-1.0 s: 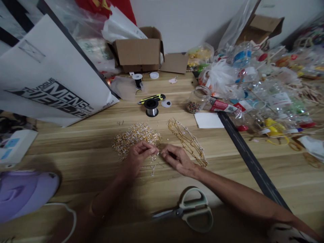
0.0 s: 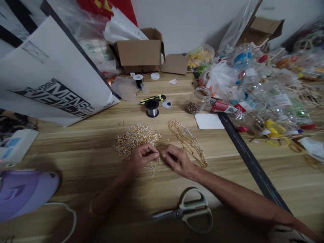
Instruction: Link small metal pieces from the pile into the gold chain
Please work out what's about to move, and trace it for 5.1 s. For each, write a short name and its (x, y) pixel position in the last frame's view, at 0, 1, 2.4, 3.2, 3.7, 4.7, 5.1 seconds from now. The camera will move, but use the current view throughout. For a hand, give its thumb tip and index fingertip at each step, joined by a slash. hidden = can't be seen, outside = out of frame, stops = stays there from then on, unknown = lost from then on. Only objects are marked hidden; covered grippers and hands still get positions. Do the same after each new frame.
left hand: (161, 155)/(158, 156) (159, 158)/(159, 161) stops

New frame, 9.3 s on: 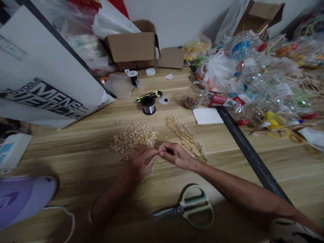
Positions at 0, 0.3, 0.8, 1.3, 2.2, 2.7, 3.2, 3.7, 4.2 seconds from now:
left hand: (158, 155)/(160, 155) (157, 157)/(160, 158) (155, 152)/(156, 153) (157, 155)/(157, 153) (157, 154)/(158, 157) (156, 150)/(156, 152) (156, 149)/(154, 153) stops

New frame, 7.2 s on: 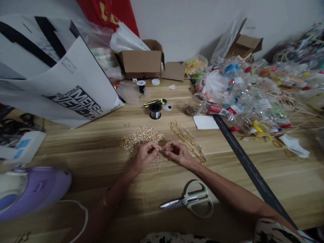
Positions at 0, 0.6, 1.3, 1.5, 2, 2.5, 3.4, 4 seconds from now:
short gold and silver link chain: (159, 159) (159, 159) (160, 162) (160, 163) stops
left hand: (160, 150)/(160, 152) (160, 151)/(160, 153) (162, 153)/(162, 156) (163, 153)/(163, 157) (165, 156)/(164, 152) (165, 156)/(164, 155) (166, 158)/(164, 158) (169, 158)/(165, 158)
right hand: (165, 154)/(166, 151) (164, 156)/(161, 151) (164, 155)/(163, 155) (164, 156)/(164, 156) (165, 153)/(167, 155) (166, 152)/(167, 154) (166, 157)/(165, 160) (167, 152)/(168, 154)

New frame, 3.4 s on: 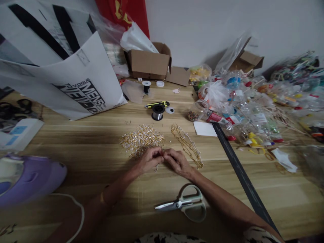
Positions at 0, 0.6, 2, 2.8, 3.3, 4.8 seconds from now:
right hand: (165, 158)/(165, 161) (167, 153)/(167, 156) (167, 155)/(169, 160) (167, 154)/(169, 159) (168, 155)/(164, 149) (164, 158)/(163, 159)

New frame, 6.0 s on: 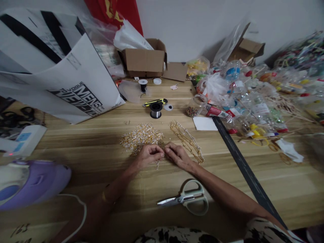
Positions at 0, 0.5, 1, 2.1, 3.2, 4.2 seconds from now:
left hand: (165, 155)/(163, 156) (165, 155)/(163, 150) (166, 155)/(162, 149) (165, 154)/(162, 148) (166, 156)/(164, 153) (167, 157)/(163, 156)

